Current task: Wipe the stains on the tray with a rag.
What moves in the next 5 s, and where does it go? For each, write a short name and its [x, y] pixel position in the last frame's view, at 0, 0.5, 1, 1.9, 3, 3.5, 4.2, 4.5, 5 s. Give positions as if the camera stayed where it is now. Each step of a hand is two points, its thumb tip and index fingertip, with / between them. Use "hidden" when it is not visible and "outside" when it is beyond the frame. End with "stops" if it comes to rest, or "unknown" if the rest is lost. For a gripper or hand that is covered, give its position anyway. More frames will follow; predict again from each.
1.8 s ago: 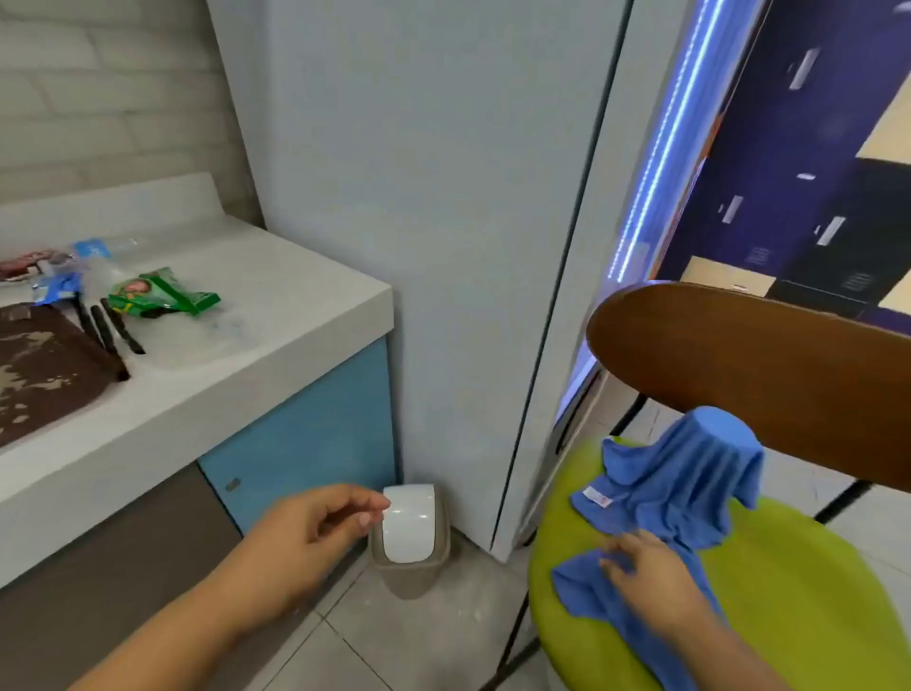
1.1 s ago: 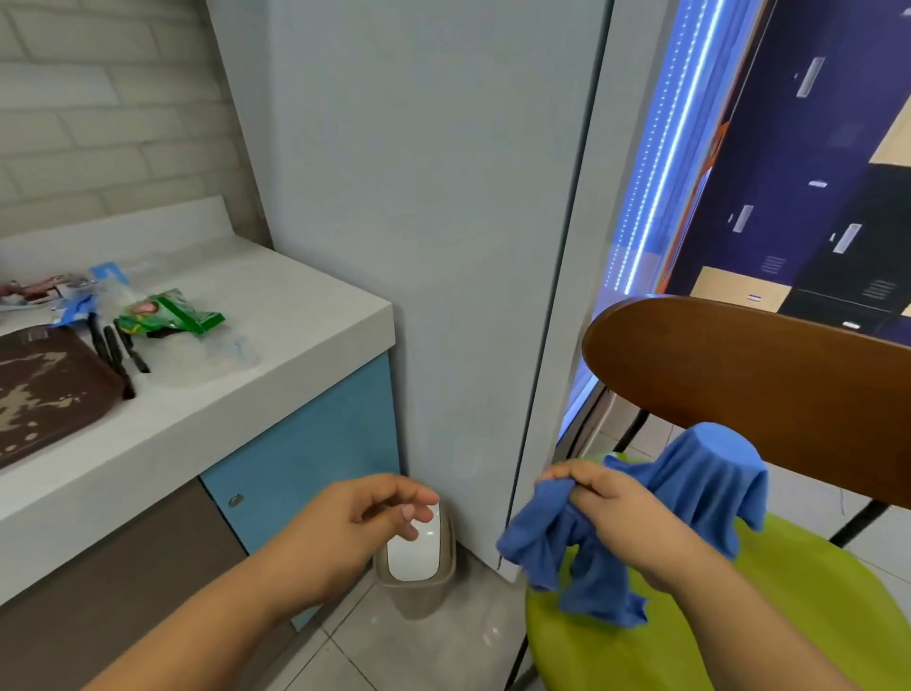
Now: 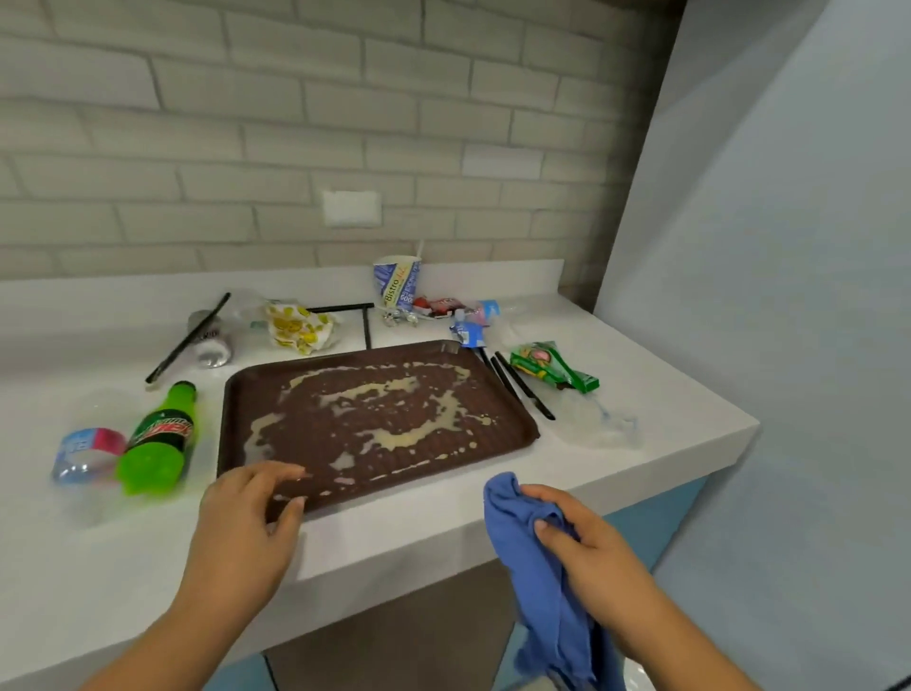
blue cleaning rag: [548, 584] [537, 439] [535, 461] [514, 457] [517, 462] [482, 463] [457, 472] [431, 481] [409, 485]
left hand: [300, 504]/[302, 476] [314, 499]/[229, 438] stops
right hand: [533, 517]/[513, 489] [527, 380]/[524, 364] [503, 413]/[498, 414] [487, 411]/[475, 403] [476, 440]/[481, 439] [442, 451]/[436, 446] [418, 450]/[408, 448] [398, 458]/[388, 462] [373, 458]/[363, 459]

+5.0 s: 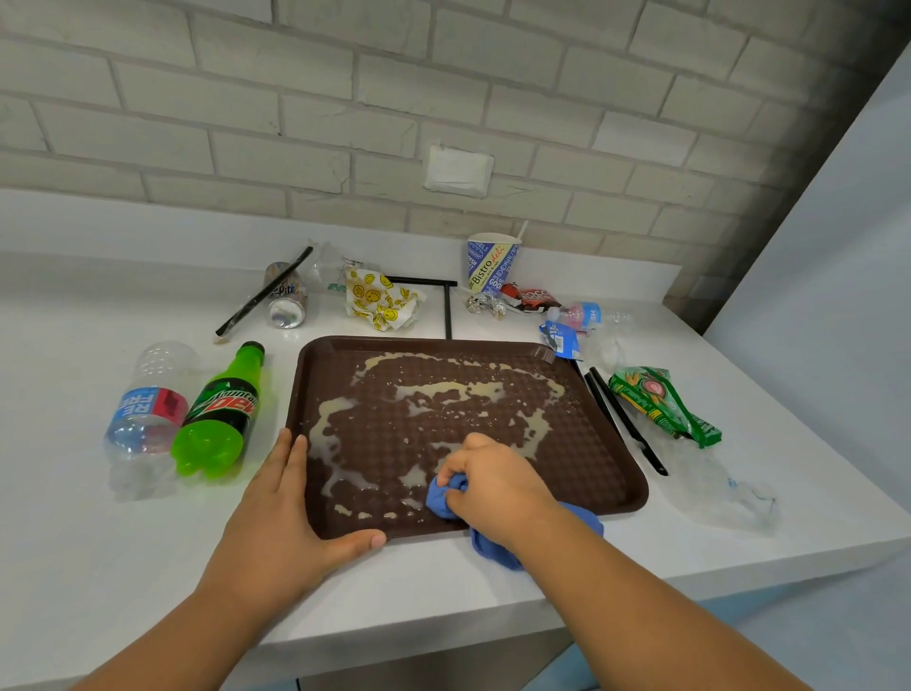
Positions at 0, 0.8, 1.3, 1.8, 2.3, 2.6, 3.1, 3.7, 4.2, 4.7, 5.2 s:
blue cleaning rag: [487, 527] [475, 529] [463, 535] [415, 542] [403, 544] [534, 534] [597, 523] [595, 489] [587, 481] [580, 474] [565, 470]
left hand: [385, 535]/[298, 422] [383, 536]/[298, 424] [383, 532]/[294, 421] [382, 535]/[294, 419] [381, 540]/[294, 419] [382, 533]/[289, 419] [376, 516]/[292, 416] [382, 516]/[300, 417] [383, 519]/[308, 419] [301, 424]/[287, 395] [298, 402]/[301, 373]
right hand: [450, 484]/[437, 480] [429, 470]/[416, 467] [410, 503]/[398, 499] [361, 504]/[347, 501] [352, 505]/[333, 502] [479, 493]/[462, 494] [554, 466]/[543, 456] [556, 423]/[550, 412] [542, 423]/[528, 405] [549, 419]/[536, 404] [538, 413]/[528, 400]

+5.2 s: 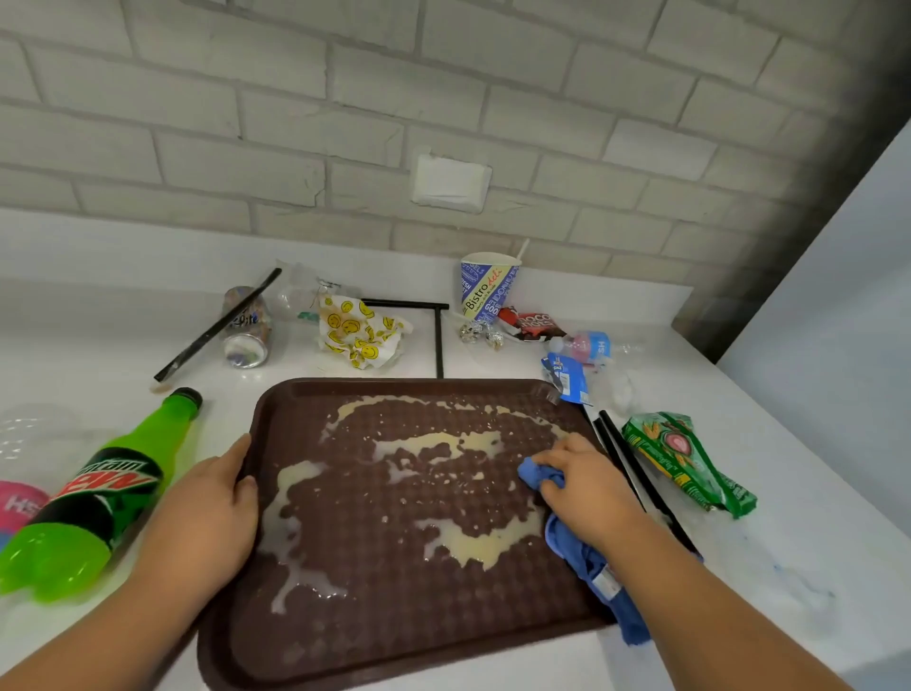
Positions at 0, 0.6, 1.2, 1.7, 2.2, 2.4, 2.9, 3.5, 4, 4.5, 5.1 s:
blue cleaning rag: [576, 549] [576, 541] [609, 541] [597, 523] [589, 519] [581, 510] [578, 497] [578, 512] [574, 489] [553, 465] [542, 460]
right hand: [544, 476]/[532, 456] [533, 465]/[520, 447] [592, 469]/[590, 454] [585, 445]/[585, 423] [576, 445]/[571, 434] [572, 441]/[570, 434] [562, 433]/[552, 423] [557, 451]/[535, 427] [558, 423]/[547, 405] [525, 408]/[516, 386] [511, 416]/[503, 403]

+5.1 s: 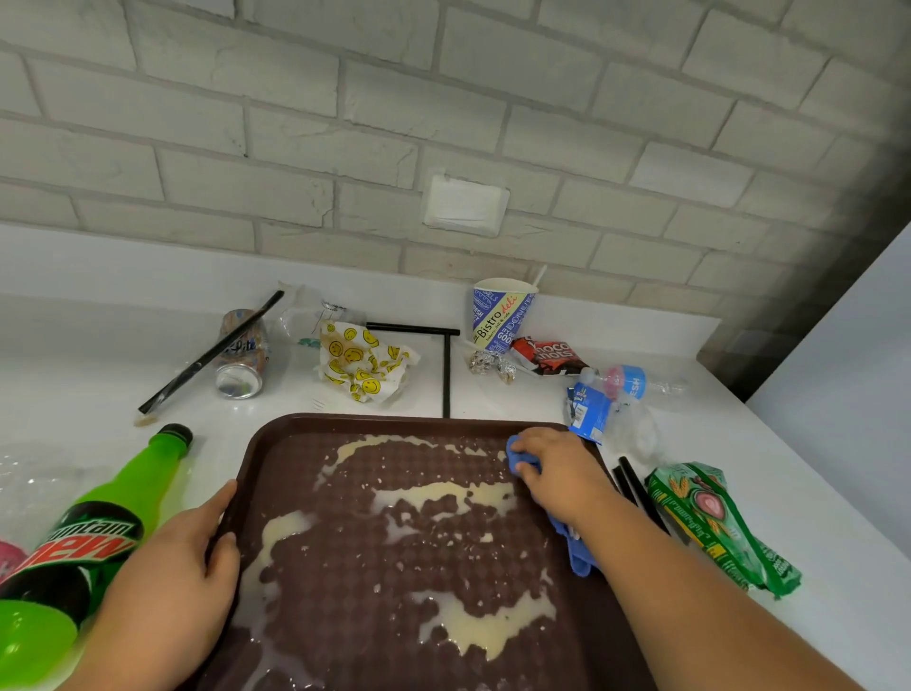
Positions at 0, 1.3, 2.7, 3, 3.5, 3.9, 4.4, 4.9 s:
blue cleaning rag: [555, 513] [610, 501] [523, 525] [535, 541] [569, 578] [558, 617] [557, 614] [533, 625]
right hand: [522, 461]/[513, 444] [584, 452]/[556, 444] [518, 536]/[493, 517] [529, 556]/[506, 544] [557, 582]/[538, 566] [545, 638]/[521, 624] [553, 620]/[525, 591] [537, 634]/[501, 614]

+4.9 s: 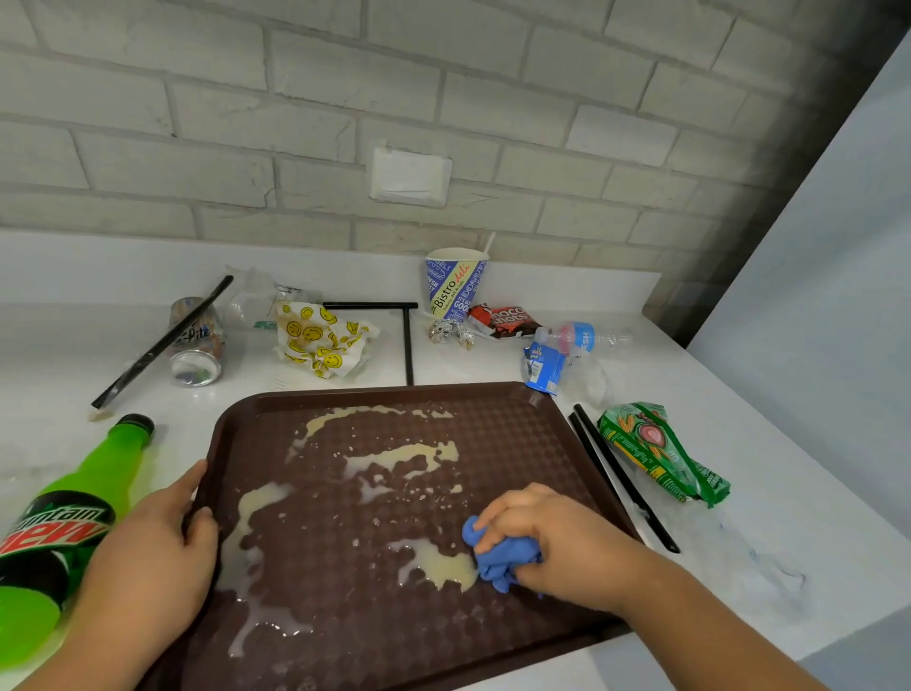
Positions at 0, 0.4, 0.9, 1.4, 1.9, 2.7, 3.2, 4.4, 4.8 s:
blue cleaning rag: [501, 553] [507, 515] [468, 518] [467, 509] [495, 567] [458, 568] [450, 559] [413, 605] [431, 579]
right hand: [505, 560]/[472, 548] [506, 520]/[482, 504] [460, 514]/[436, 497] [466, 499]/[437, 498] [477, 552]/[452, 537] [437, 552]/[428, 522] [438, 537]/[407, 529] [416, 599]/[379, 610] [424, 577]/[389, 563]

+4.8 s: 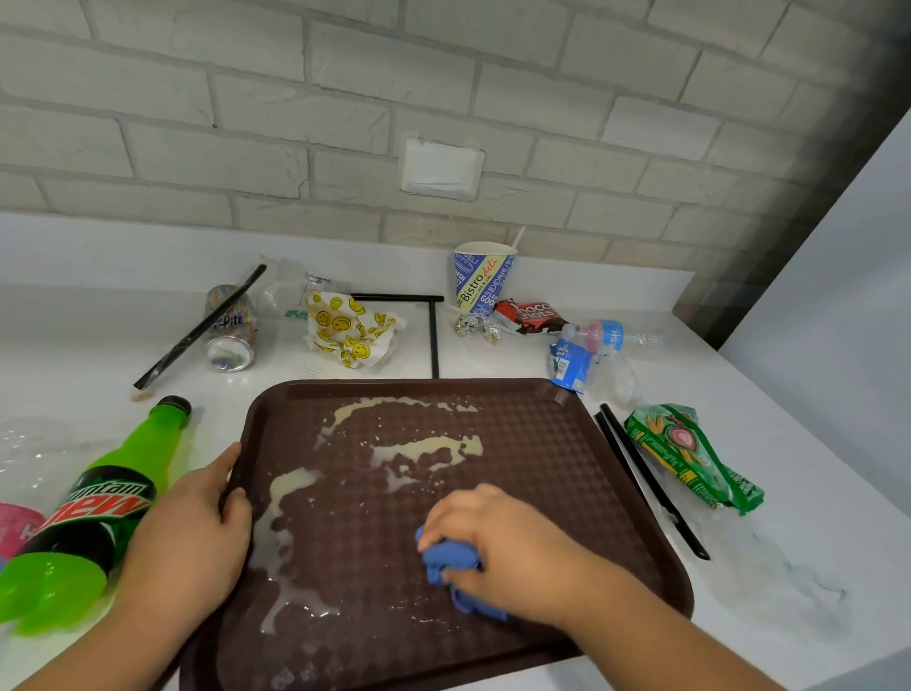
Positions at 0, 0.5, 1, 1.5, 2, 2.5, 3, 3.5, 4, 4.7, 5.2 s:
blue cleaning rag: [455, 570] [447, 613] [545, 598] [544, 486] [508, 481] [518, 486] [492, 495] [488, 494] [491, 487] [501, 466] [486, 456]
right hand: [448, 568]/[415, 552] [446, 600]/[409, 612] [534, 588]/[504, 610] [514, 447]/[514, 416] [463, 447]/[469, 447] [493, 440]/[478, 420] [468, 471]/[442, 455] [468, 458]/[445, 439] [456, 443]/[433, 426] [479, 418]/[457, 399] [476, 412]/[459, 396]

